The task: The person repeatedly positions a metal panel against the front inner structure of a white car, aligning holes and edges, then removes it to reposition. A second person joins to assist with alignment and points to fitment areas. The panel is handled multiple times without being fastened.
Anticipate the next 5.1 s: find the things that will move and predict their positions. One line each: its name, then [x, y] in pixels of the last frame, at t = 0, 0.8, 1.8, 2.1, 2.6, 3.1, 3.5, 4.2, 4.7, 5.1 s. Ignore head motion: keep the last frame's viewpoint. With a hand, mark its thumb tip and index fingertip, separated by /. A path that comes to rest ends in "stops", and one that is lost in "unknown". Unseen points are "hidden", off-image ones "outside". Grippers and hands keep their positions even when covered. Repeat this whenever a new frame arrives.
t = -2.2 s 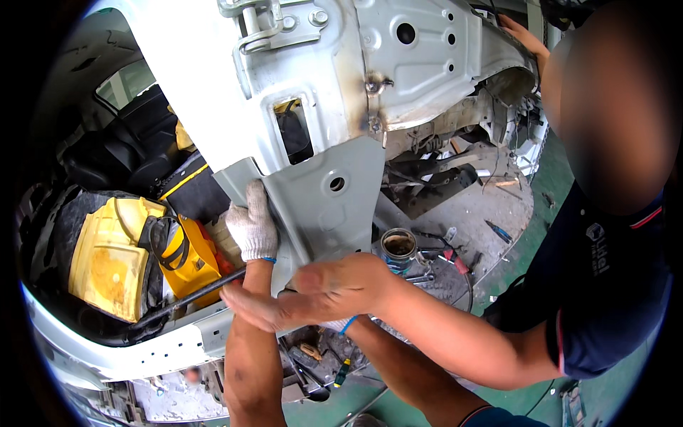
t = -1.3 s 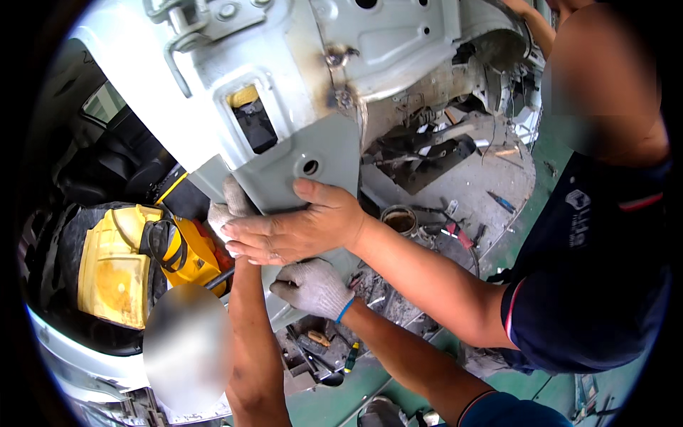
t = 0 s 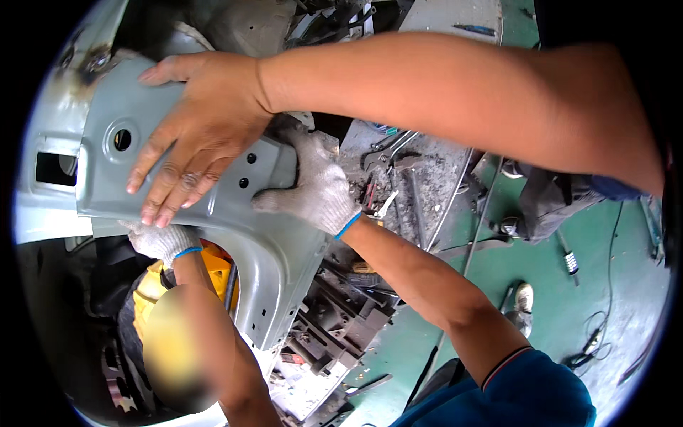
grey curved sheet-metal panel: [229, 208] [209, 201] [230, 217] [240, 218] [252, 200] [243, 184] [235, 189] [285, 149] [305, 152] [280, 149]
left hand: [140, 206]/[141, 203] [133, 186]/[131, 188] [138, 199]/[144, 203] [138, 189]/[155, 186] [143, 174]/[162, 170] [138, 177]/[154, 177] [147, 188]/[158, 190] [232, 177]/[171, 190] [213, 189]/[177, 186] [224, 185]/[176, 189]
right hand: [264, 205]/[285, 132] [254, 204]/[283, 131] [260, 207]/[294, 133] [273, 196]/[302, 138] [289, 176]/[317, 119] [292, 178]/[312, 123] [289, 192]/[301, 129] [352, 153]/[360, 114] [366, 150]/[377, 115] [353, 154]/[364, 120]

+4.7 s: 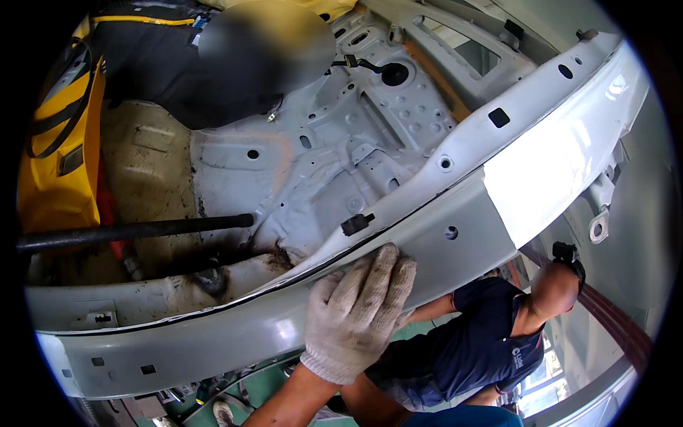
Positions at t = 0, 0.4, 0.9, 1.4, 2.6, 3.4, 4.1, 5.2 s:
grey curved sheet-metal panel: [336, 294] [329, 272] [303, 278] [299, 279] outside outside outside outside
left hand: [408, 306]/[402, 264] [402, 307]/[394, 257] [288, 285]/[271, 252] [288, 276]/[272, 246] outside unknown
right hand: [313, 310]/[325, 294] [311, 306]/[320, 289] [311, 301]/[325, 278] [303, 298]/[322, 271] [295, 410]/[278, 371] [306, 334]/[318, 310] outside/[231, 426] outside

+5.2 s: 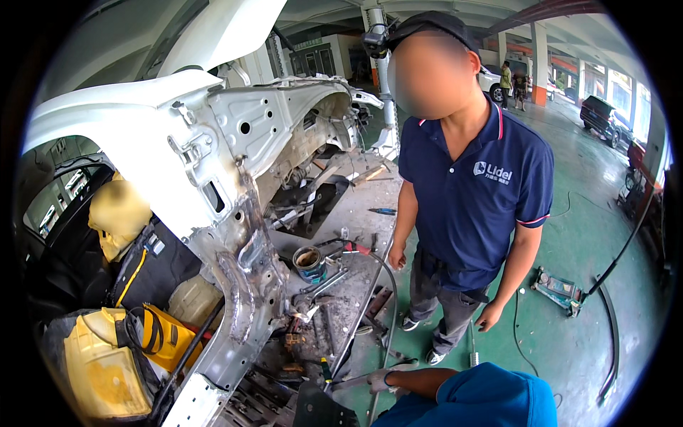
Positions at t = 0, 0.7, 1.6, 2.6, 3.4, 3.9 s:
grey curved sheet-metal panel: [322, 414] [323, 413] outside outside outside outside

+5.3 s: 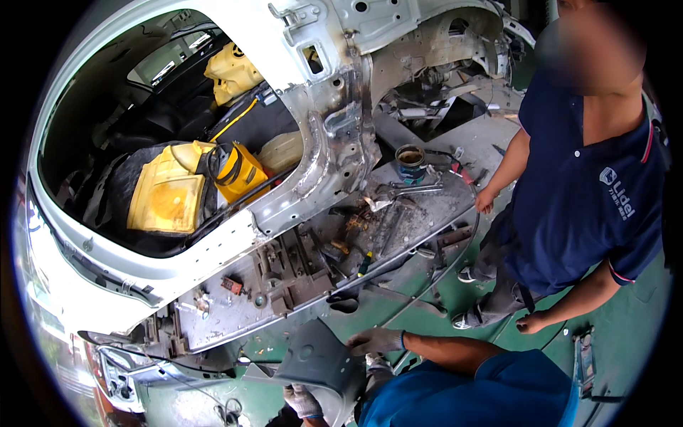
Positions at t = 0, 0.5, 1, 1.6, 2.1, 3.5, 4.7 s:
grey curved sheet-metal panel: [322, 376] [318, 376] [289, 361] [286, 346] [295, 341] [301, 374] outside
left hand: [292, 379]/[291, 372] [284, 383]/[285, 380] [252, 368]/[257, 363] [263, 352]/[264, 350] [266, 345]/[263, 340] [261, 381]/[272, 380] outside/[297, 425]
right hand: [351, 352]/[347, 349] [319, 229]/[317, 198] [294, 150]/[304, 123] [281, 210]/[291, 193] [339, 102]/[359, 83] [373, 323]/[369, 314] [321, 404]/[317, 396]

